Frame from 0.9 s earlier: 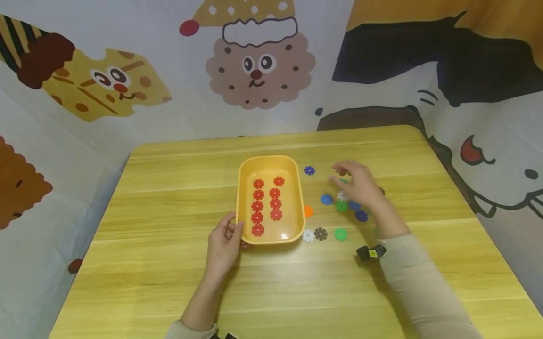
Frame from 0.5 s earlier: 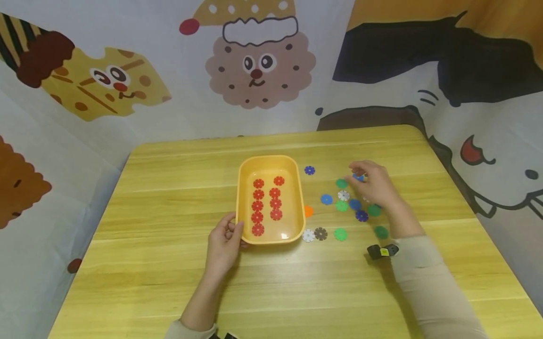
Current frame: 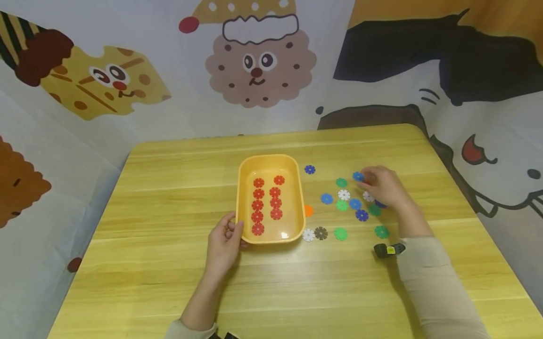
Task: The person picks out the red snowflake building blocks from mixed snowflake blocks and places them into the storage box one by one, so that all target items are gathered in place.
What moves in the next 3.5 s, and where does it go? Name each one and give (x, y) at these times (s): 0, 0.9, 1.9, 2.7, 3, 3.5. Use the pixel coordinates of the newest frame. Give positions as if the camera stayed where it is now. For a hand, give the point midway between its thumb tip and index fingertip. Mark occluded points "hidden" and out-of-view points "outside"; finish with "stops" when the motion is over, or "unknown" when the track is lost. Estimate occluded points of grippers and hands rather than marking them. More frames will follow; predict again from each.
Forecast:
red snowflake block: (369, 178) (366, 184) (331, 185) (298, 197) (288, 203) (277, 215)
right hand: (362, 178) (365, 185) (329, 188) (296, 201) (286, 206) (276, 220)

